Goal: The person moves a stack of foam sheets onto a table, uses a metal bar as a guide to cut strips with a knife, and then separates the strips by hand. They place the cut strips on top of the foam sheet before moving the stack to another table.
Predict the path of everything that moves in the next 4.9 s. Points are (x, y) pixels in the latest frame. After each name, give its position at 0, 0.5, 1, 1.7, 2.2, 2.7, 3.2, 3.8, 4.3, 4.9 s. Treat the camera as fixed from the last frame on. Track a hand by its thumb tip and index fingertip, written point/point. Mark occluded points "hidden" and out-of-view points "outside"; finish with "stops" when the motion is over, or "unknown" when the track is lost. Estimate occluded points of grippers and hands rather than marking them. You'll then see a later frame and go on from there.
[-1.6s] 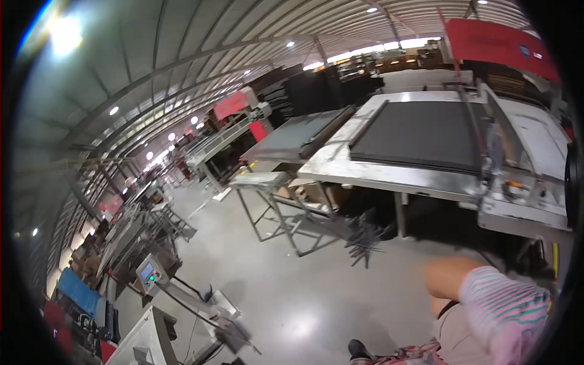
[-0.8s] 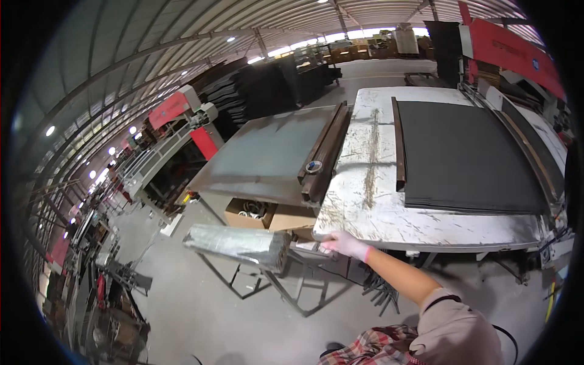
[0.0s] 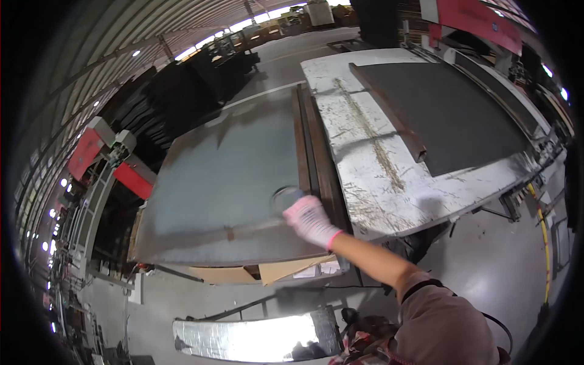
roll of tape with blue core: (287, 200) (288, 357) (288, 357) (288, 357) (288, 357) (288, 357) hidden hidden hidden hidden
rusty metal bar: (321, 155) (336, 219) (341, 307) (354, 291) (354, 291) (354, 291) hidden hidden hidden hidden
bundle of dark foam strips: (309, 155) (309, 155) (335, 299) (342, 328) outside outside hidden hidden hidden hidden
left hand: outside (304, 320)/(305, 310) outside outside outside outside outside unknown
right hand: (296, 222)/(297, 221) (339, 320)/(340, 307) outside outside outside unknown

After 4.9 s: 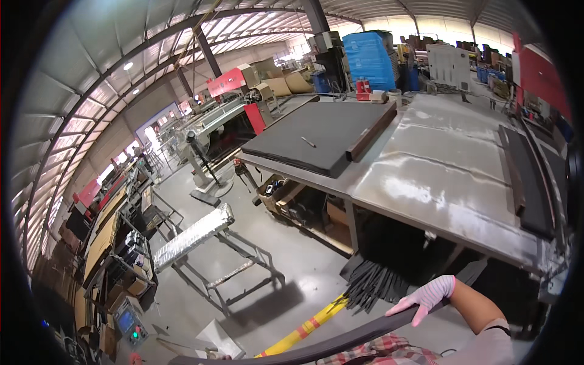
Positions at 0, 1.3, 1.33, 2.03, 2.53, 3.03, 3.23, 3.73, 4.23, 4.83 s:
bundle of dark foam strips: (347, 341) (243, 154) (242, 153) (237, 141) (247, 138) (256, 130) (256, 134) (260, 129) (259, 130) (255, 134)
left hand: (198, 364)/(212, 354) (207, 168)/(212, 172) (209, 167)/(213, 171) (230, 144)/(235, 147) (248, 134)/(252, 139) (261, 125)/(266, 130) (260, 126)/(264, 131) (262, 119)/(267, 123) (263, 122)/(267, 126) (257, 129)/(264, 130)
right hand: (413, 326)/(387, 316) (266, 142)/(269, 145) (265, 142)/(269, 145) (237, 146)/(247, 150) (235, 152)/(245, 152) (235, 143)/(247, 151) (234, 151)/(246, 152) (236, 151)/(249, 150) (232, 151)/(245, 151) (229, 157)/(241, 163)

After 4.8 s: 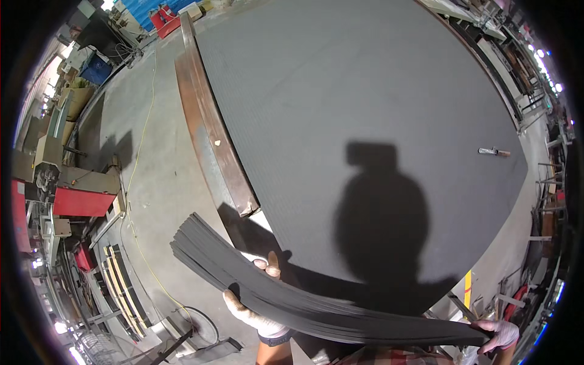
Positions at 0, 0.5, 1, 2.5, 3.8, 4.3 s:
bundle of dark foam strips: (319, 318) (321, 313) (344, 266) (349, 135) (413, 114) (413, 114)
roll of tape with blue core: hidden hidden hidden (284, 317) (335, 204) (335, 204)
wooden-handled knife: (495, 151) (495, 151) (495, 151) (495, 151) (356, 347) (341, 333)
left hand: (223, 288)/(243, 260) (225, 292)/(245, 267) (232, 281)/(280, 248) (281, 307)/(259, 293) (324, 260)/(295, 241) (358, 272)/(344, 243)
right hand: (475, 357)/(474, 328) (473, 355)/(471, 327) (481, 335)/(482, 305) (471, 187)/(478, 159) outside/(373, 352) (346, 336)/(355, 328)

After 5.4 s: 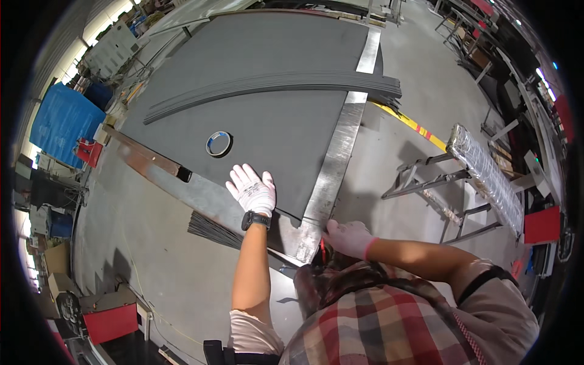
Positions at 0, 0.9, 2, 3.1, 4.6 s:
wooden-handled knife: (319, 228) (319, 217) (304, 217) (361, 165) (361, 165)
left hand: (265, 173)/(243, 163) (266, 173)/(244, 163) (266, 176)/(245, 165) (281, 207)/(287, 208) (285, 215)/(288, 215)
right hand: (320, 233)/(329, 229) (330, 230)/(341, 223) (315, 223)/(322, 219) (294, 203)/(292, 212) (289, 201)/(294, 202)

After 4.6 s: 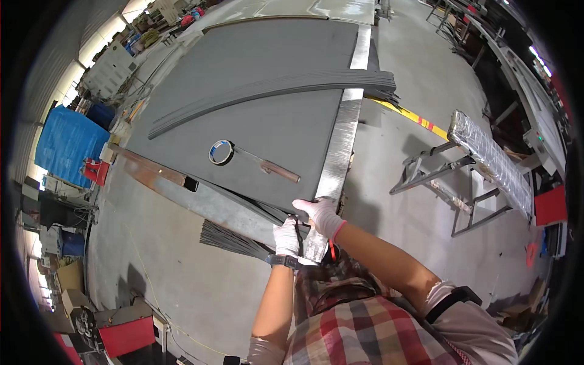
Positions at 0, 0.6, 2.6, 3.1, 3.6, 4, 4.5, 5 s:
bundle of dark foam strips: (239, 203) (272, 221) (355, 86) stops
bundle of dark foam strips: hidden hidden hidden (313, 183) (330, 186) (355, 195) (387, 210) (399, 214)
left hand: (292, 216)/(295, 215) (376, 278)/(382, 263) (362, 215)/(360, 213) (366, 193)/(361, 195) (372, 198)/(364, 199) (416, 218)/(411, 216) (417, 206)/(403, 213) (413, 202)/(393, 210)
right hand: (294, 201)/(300, 202) (365, 269)/(356, 257) (397, 183)/(391, 190) (375, 183)/(379, 186) (374, 179)/(372, 187) (381, 190)/(388, 196) (461, 221)/(447, 216) (470, 222)/(457, 217)

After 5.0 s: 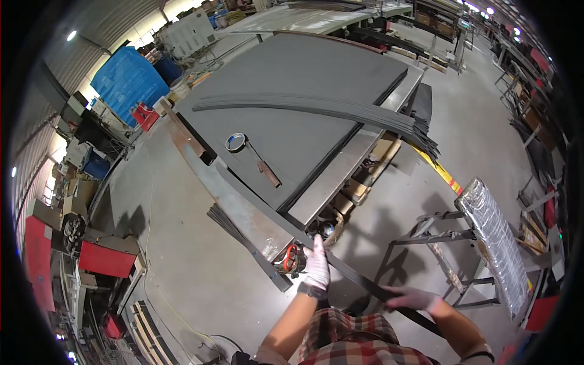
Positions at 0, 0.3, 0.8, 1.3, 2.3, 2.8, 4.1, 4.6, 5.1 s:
bundle of dark foam strips: (306, 242) (348, 261) (441, 190) (445, 118) (436, 78) (417, 61) (475, 114) (509, 167) (506, 170)
rusty metal bar: (330, 38) (330, 38) (330, 38) (330, 38) (330, 38) (330, 38) (414, 73) (469, 109) (466, 112)
left hand: (329, 238)/(317, 240) (320, 233)/(321, 229) (348, 135)/(369, 140) (353, 71)/(371, 83) (386, 44)/(383, 55) (378, 47)/(370, 57) (452, 92)/(440, 99) (500, 152)/(495, 146) (494, 147)/(493, 147)
right hand: (392, 304)/(385, 290) (468, 341)/(465, 323) (524, 282)/(522, 254) (522, 195)/(513, 180) (489, 119)/(483, 115) (476, 89)/(471, 92) (524, 155)/(516, 155) (527, 181)/(518, 181) (520, 182)/(513, 178)

